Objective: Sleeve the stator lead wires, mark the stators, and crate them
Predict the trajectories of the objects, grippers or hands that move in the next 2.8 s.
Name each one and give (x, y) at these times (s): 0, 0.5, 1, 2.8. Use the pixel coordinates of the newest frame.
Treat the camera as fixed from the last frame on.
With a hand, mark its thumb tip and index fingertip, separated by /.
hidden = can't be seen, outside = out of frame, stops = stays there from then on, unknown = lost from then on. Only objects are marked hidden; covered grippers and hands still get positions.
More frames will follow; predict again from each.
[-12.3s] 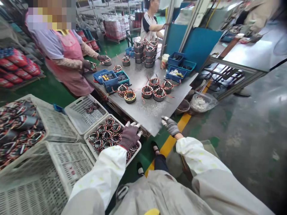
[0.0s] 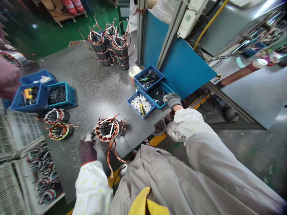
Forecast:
wound stator with long orange leads: (108, 129) (110, 130) (112, 130) (114, 130)

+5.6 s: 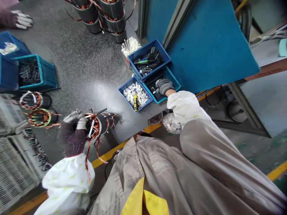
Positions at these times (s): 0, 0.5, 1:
black insulating sleeve: (101, 111) (107, 110) (108, 110)
right hand: (159, 87)/(160, 85) (143, 102)/(142, 100) (127, 114)/(126, 114)

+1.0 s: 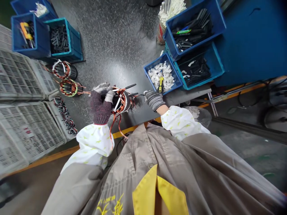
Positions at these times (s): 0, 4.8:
wound stator with long orange leads: (119, 100) (112, 104)
left hand: (109, 92)/(109, 89) (107, 106)/(105, 96)
right hand: (146, 95)/(145, 96) (112, 98)/(116, 101)

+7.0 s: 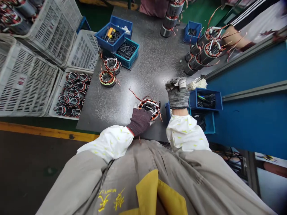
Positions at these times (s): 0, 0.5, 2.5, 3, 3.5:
wound stator with long orange leads: (149, 110) (122, 98) stops
left hand: (153, 123)/(152, 115) (130, 103)/(126, 99) (149, 110)/(151, 109) (148, 110)/(150, 106) (144, 99)/(142, 98)
right hand: (182, 71)/(172, 79) (149, 119)/(148, 117) unknown

